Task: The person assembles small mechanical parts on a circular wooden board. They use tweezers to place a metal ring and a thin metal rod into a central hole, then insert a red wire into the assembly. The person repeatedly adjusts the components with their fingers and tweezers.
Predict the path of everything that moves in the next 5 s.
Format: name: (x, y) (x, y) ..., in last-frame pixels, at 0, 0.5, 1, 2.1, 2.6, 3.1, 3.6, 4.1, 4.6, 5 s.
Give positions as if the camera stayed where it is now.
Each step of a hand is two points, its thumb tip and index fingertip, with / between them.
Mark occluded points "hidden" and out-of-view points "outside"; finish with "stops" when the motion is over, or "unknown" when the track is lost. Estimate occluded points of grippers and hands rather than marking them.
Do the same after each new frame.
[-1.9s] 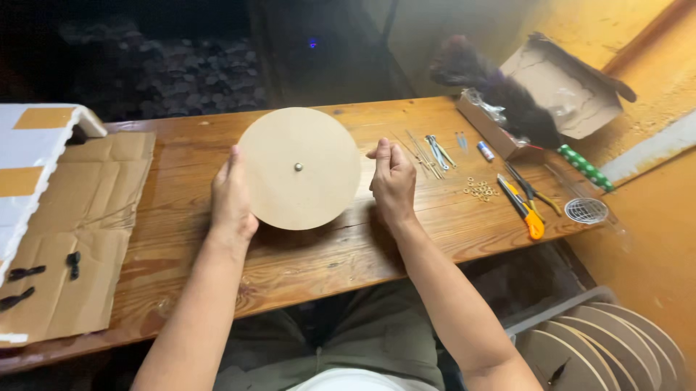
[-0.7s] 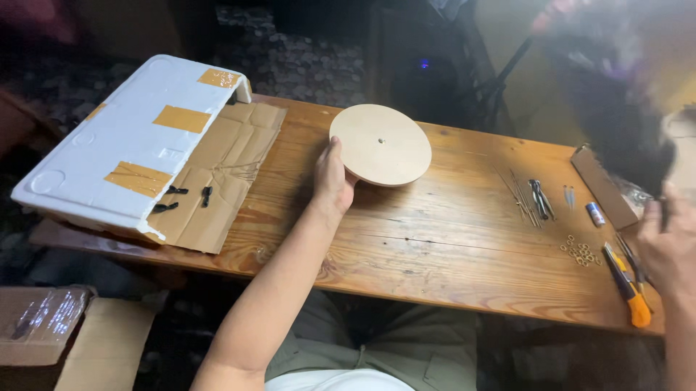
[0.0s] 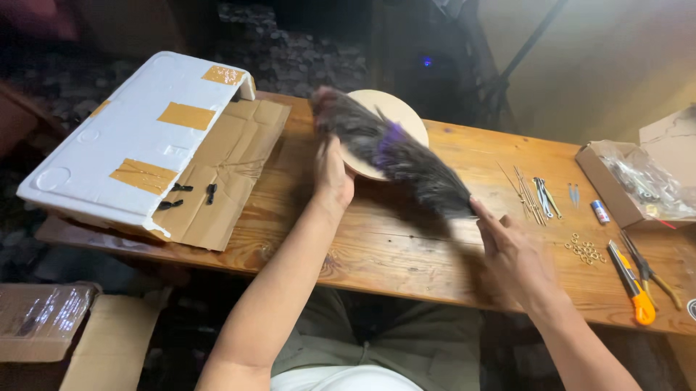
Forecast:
round wooden clock board: (381, 133) (326, 90) (338, 99) (338, 103) (340, 106) (343, 111) (388, 146) (400, 156) (407, 160) (405, 151)
feather duster with green handle: (419, 172) (447, 208) (481, 119) (416, 144) (417, 150) (441, 135) (460, 131) (464, 124) (474, 128) (451, 106)
left hand: (331, 131)/(340, 126) (276, 124)/(284, 105) (284, 116)/(293, 110) (286, 113)/(296, 109) (285, 114)/(295, 112) (285, 111)/(293, 109) (333, 113)/(346, 120) (358, 127)/(357, 134) (370, 141)/(365, 128) (369, 138)/(366, 120)
right hand: (485, 224)/(478, 195) (536, 269)/(518, 242) (492, 186)/(495, 161) (427, 199)/(414, 195) (437, 206)/(436, 193) (447, 200)/(451, 189) (449, 168)/(448, 180) (452, 178)/(451, 182) (451, 179)/(457, 186) (460, 185)/(444, 178)

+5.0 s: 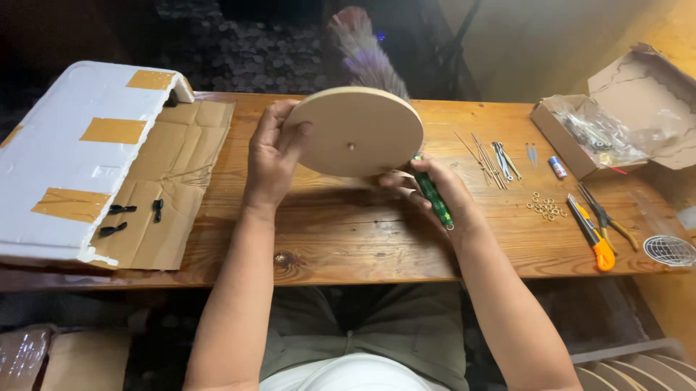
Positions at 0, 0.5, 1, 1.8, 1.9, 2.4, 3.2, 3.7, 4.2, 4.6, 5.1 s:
round wooden clock board: (352, 135) (376, 159) (362, 155) (291, 109) (290, 103) (290, 106) (307, 114) (313, 121) (322, 121) (338, 129) (359, 125)
feather duster with green handle: (383, 81) (397, 122) (422, 109) (313, 126) (352, 100) (305, 114) (625, 92) (621, 127) (598, 115) stops
left hand: (310, 127)/(304, 108) (348, 166)/(349, 153) (303, 114)/(332, 124) (257, 111)/(258, 109) (254, 111)/(255, 108) (258, 114)/(260, 109) (259, 117)/(264, 104) (260, 119)/(274, 107) (262, 115)/(278, 111) (277, 108)/(294, 113) (304, 114)/(304, 118)
right hand: (413, 162)/(398, 156) (434, 146)/(407, 166) (412, 160)/(416, 156) (388, 179)/(380, 160) (397, 173)/(391, 153) (388, 182)/(380, 162) (651, 162)/(657, 132) (641, 189)/(652, 163) (635, 141)/(631, 135) (400, 141)/(403, 127) (410, 142)/(411, 127)

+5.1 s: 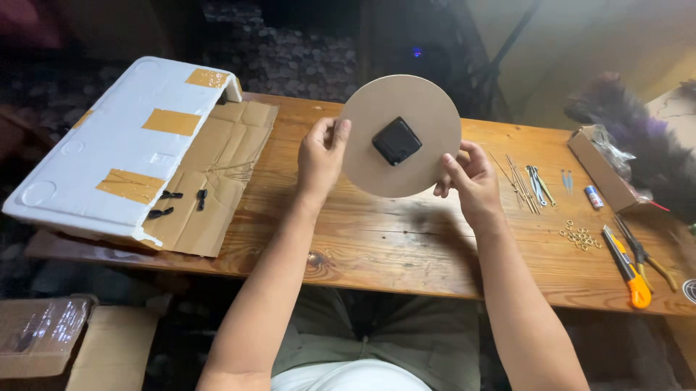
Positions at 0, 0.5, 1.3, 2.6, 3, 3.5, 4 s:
round wooden clock board: (398, 136) (394, 156) (382, 182) (384, 189) stops
left hand: (347, 121)/(346, 125) (337, 151)/(344, 134) (326, 178)/(341, 155) (334, 175)/(344, 165) (367, 199)/(369, 190) (380, 207)/(381, 192) (383, 211)/(382, 193)
right hand: (447, 157)/(448, 142) (460, 160)/(441, 154) (426, 179)/(432, 159) (423, 185)/(430, 173) (412, 191)/(406, 185) (405, 198)/(396, 191) (401, 199)/(396, 192)

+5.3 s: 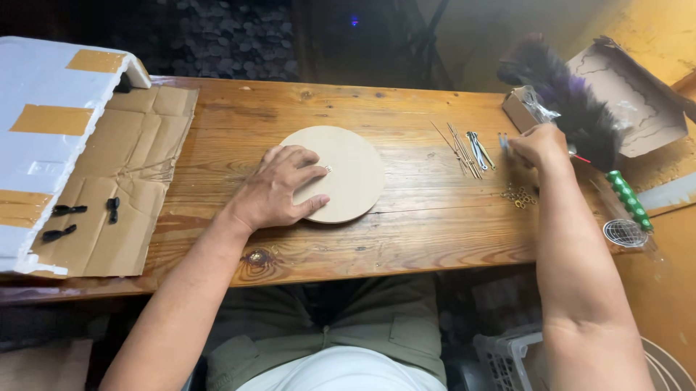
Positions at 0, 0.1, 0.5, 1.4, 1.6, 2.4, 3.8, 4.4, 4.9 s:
black clock hand: (501, 141) (501, 141) (502, 139) (436, 119) (362, 147) (311, 170) (311, 161) stops
left hand: (328, 200)/(322, 178) (328, 200)/(322, 178) (328, 200)/(323, 178) (316, 186)/(311, 178) (310, 173)/(305, 173) (314, 164)/(310, 168) (306, 159)/(301, 163) stops
right hand: (509, 142)/(517, 142) (502, 144)/(512, 145) (503, 147)/(509, 153) (443, 124)/(450, 126) (378, 155)/(378, 147) (329, 171)/(330, 168) (342, 162)/(345, 151) (343, 157)/(347, 157) (345, 158)/(349, 159)

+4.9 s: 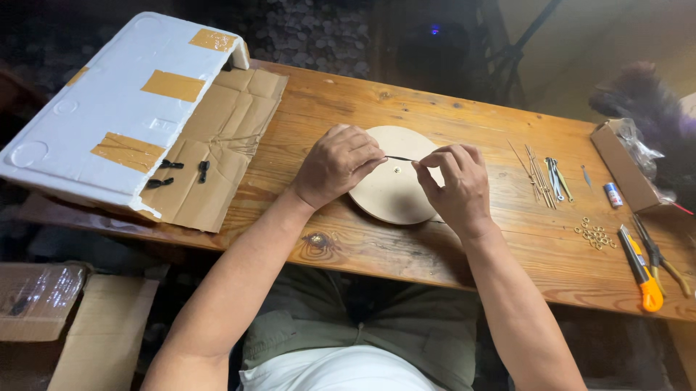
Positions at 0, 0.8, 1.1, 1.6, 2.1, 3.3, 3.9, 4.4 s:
black clock hand: (399, 159) (398, 160) (393, 160) (389, 158) (395, 160) (397, 163) (409, 166) (412, 171)
left hand: (385, 156)/(379, 160) (387, 159)/(381, 163) (386, 157)/(379, 163) (385, 158)/(377, 164) (388, 161)/(381, 165) (392, 161)/(385, 166) (392, 186)/(392, 171) (394, 188)/(393, 173)
right hand: (421, 161)/(426, 163) (411, 162)/(412, 160) (415, 162)/(413, 162) (411, 165)/(421, 152) (412, 162)/(412, 163) (415, 169)/(412, 165) (411, 174)/(408, 169) (410, 175)/(409, 170)

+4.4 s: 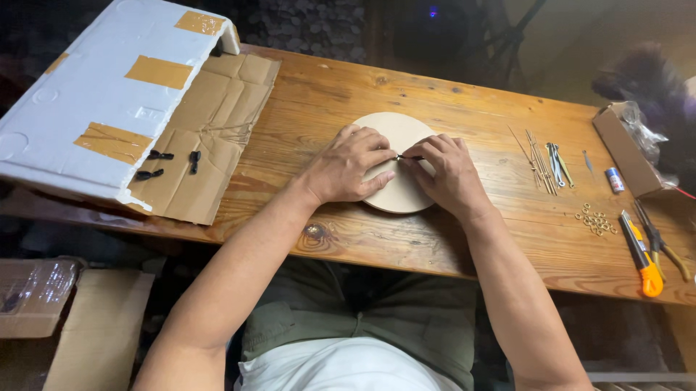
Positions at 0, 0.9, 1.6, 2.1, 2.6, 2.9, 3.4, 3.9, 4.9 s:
round wooden clock board: (397, 161) (397, 161) (397, 161) (400, 168) (407, 194) stops
black clock hand: (411, 157) (397, 152) (401, 155) (410, 179) (410, 179) (410, 179) (426, 190) (432, 189) (432, 192)
left hand: (392, 176)/(391, 160) (390, 178)/(391, 162) (389, 170)/(381, 138) (384, 185)/(381, 150) (390, 203)/(391, 169) (393, 214)/(398, 199) (396, 202)/(405, 191) (394, 200)/(404, 191) (392, 207)/(398, 196)
right hand: (408, 163)/(407, 157) (405, 161)/(407, 152) (413, 147)/(412, 140) (428, 155)/(436, 137) (443, 178)/(451, 162) (425, 178)/(426, 173) (413, 187)/(414, 186) stops

